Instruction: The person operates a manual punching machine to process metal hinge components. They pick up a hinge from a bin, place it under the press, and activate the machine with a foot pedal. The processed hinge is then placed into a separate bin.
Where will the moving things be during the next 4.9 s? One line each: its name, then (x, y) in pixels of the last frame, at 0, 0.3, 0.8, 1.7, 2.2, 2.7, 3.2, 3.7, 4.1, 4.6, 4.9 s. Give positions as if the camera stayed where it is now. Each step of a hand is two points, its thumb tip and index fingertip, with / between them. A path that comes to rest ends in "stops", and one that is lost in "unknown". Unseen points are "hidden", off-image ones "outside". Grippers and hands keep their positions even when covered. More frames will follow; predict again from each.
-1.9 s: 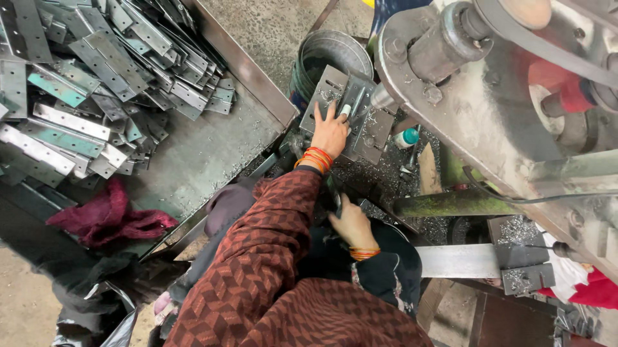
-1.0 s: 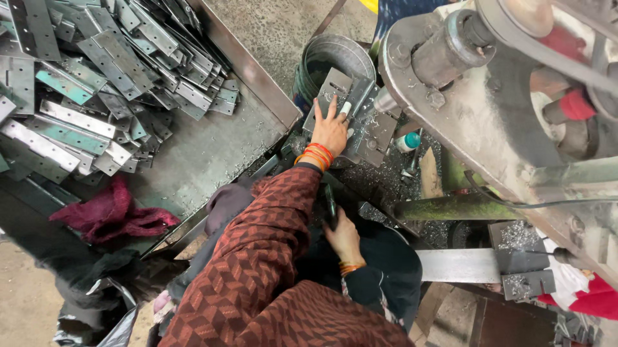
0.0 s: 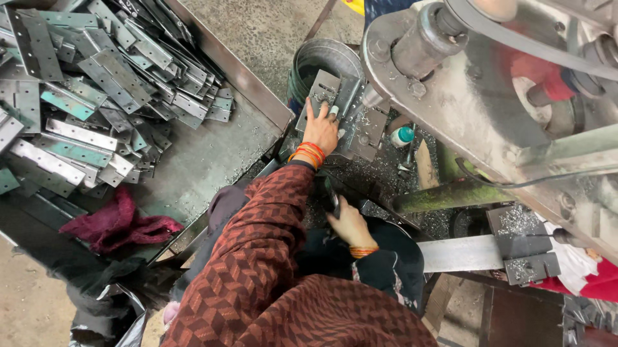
steel hinge with holes: (347, 104) (344, 123) (345, 125) (362, 142) (343, 130) (346, 129) (346, 122) (348, 117) stops
bent dark metal lever handle: (331, 194) (334, 193) (337, 196) (339, 193) (339, 193) (332, 206) (336, 193) (339, 194) (336, 201) (331, 205) (332, 205)
left hand: (336, 132)/(334, 123) (327, 161)/(321, 160) (332, 151)/(329, 146) (331, 134)/(330, 117) (334, 159)/(331, 144) (333, 151)/(331, 146) (337, 143)/(334, 139) (337, 140)/(335, 137) (337, 139)/(336, 135) stops
right hand: (329, 217)/(341, 196) (328, 212)/(341, 196) (331, 215)/(344, 196) (375, 166)/(383, 159) (341, 173)/(347, 155) (323, 229)/(339, 207) (332, 217)/(344, 198) (333, 216)/(345, 196) (329, 221)/(343, 202) stops

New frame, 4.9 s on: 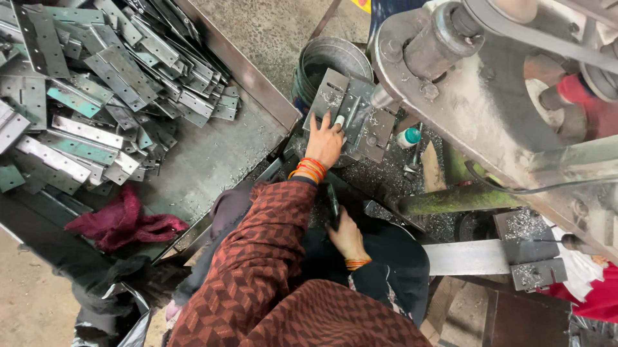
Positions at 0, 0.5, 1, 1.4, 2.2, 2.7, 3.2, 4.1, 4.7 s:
steel hinge with holes: (351, 116) (352, 108) (355, 107) (356, 102) (364, 115) stops
steel hinge with holes: hidden hidden hidden hidden hidden hidden (127, 131) (335, 149) (341, 150)
bent dark metal lever handle: (333, 205) (328, 208) (335, 203) (331, 209) (324, 201) (330, 205) (364, 207) (380, 212) (384, 210)
left hand: (340, 136)/(340, 131) (344, 134)/(343, 127) (342, 138)/(340, 128) (346, 135)/(342, 123) (188, 138)/(170, 124) (101, 119)/(65, 126) (149, 145)/(144, 139) (318, 155)/(314, 138) (322, 166)/(318, 151)
right hand: (327, 221)/(342, 201) (325, 227)/(340, 207) (334, 220)/(348, 198) (329, 227)/(343, 208) (340, 220)/(350, 202) (339, 226)/(350, 206) (341, 224)/(355, 211) (337, 227)/(352, 206) (339, 230)/(354, 208)

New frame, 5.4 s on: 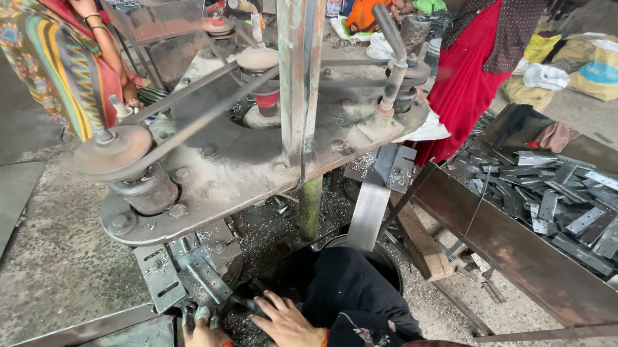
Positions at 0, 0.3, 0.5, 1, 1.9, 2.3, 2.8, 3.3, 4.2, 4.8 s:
steel hinge with holes: (204, 282) (205, 287) (207, 285) (207, 285) (203, 284) (202, 283) (201, 286) (196, 286) (186, 272) (183, 267)
bent dark metal lever handle: (245, 303) (251, 305) (254, 305) (254, 305) (252, 303) (251, 302) (252, 302) (248, 309) (238, 316) (252, 319)
left hand: (204, 313)/(189, 307) (206, 314)/(194, 312) (210, 313)/(196, 310) (210, 314)/(194, 306) (204, 311)/(189, 308) (200, 314)/(184, 311) (198, 313)/(185, 310) (199, 315)/(176, 316) (201, 299)/(196, 295) (200, 291)/(194, 288)
right hand: (266, 342)/(252, 317) outside/(267, 335) outside/(267, 333) outside/(265, 334) outside/(269, 336) outside/(269, 334) outside/(266, 331) outside/(257, 335) (262, 338)/(244, 307) (267, 339)/(259, 309)

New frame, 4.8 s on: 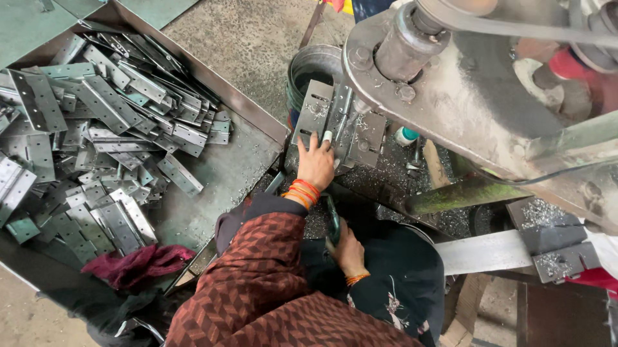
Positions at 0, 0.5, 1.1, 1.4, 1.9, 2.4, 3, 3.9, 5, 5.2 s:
steel hinge with holes: (340, 130) (340, 126) (338, 122) (343, 120) (344, 117) (345, 114) (347, 115) (337, 134) (353, 162) (354, 149)
bent dark metal lever handle: (331, 216) (337, 202) (338, 197) (336, 213) (336, 208) (340, 203) (334, 218) (337, 206) stops
left hand: (331, 160)/(328, 152) (332, 147)/(329, 146) (334, 145)/(328, 146) (333, 145)/(330, 143) (338, 138)/(335, 136) (339, 142)/(334, 135) (342, 134)/(338, 127) (328, 164)/(322, 146) (332, 153)/(326, 146) (324, 146)/(318, 128)
right hand: (327, 239)/(342, 216) (336, 225)/(349, 201) (339, 223)/(349, 196) (331, 234)/(345, 211) (336, 234)/(348, 206) (339, 226)/(350, 200) (330, 240)/(346, 213) (335, 230)/(348, 206) (366, 177)/(372, 167) (379, 163)/(387, 157)

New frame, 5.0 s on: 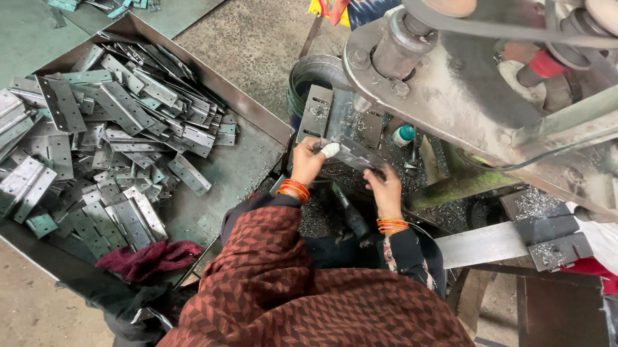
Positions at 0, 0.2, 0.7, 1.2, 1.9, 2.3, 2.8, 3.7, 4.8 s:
steel hinge with holes: (355, 157) (356, 145) (338, 139) (342, 136) (340, 128) (341, 125) (343, 122) (345, 119) (345, 110)
bent dark metal lever handle: (345, 203) (345, 203) (345, 203) (338, 212) (338, 207) (341, 198) (339, 208) (343, 199) (334, 212)
left hand: (336, 149)/(330, 142) (328, 144)/(323, 127) (329, 170)/(327, 155) (332, 161)/(330, 152) (333, 149)/(330, 146) (331, 148)/(331, 142) (334, 146)/(333, 143) (335, 145)/(336, 138) (341, 143)/(334, 134)
right hand: (367, 171)/(372, 163) (379, 158)/(386, 153) (339, 174)/(340, 153) (334, 233)/(348, 212) (335, 227)/(346, 206) (341, 221)/(351, 198) (338, 233)/(349, 205) (342, 220)/(351, 197) (333, 235)/(345, 211)

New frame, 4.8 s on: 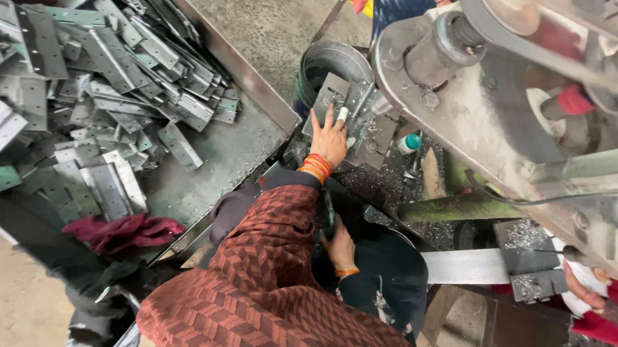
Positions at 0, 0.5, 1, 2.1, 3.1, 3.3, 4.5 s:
steel hinge with holes: (180, 147) (180, 147) (179, 141) (348, 142) (349, 134) (347, 131) (352, 130)
bent dark metal lever handle: (326, 211) (331, 196) (334, 195) (342, 199) (333, 206) (335, 201) (337, 198)
left hand: (347, 141)/(342, 129) (243, 126)/(234, 109) (195, 152)/(175, 139) (336, 156)/(333, 143) (337, 153)/(334, 148) (338, 150)/(334, 145) (336, 150)/(336, 142)
right hand: (321, 233)/(337, 211) (332, 224)/(345, 204) (331, 224)/(346, 204) (336, 225)/(347, 206) (330, 230)/(344, 207) (333, 224)/(346, 203) (332, 217)/(346, 196)

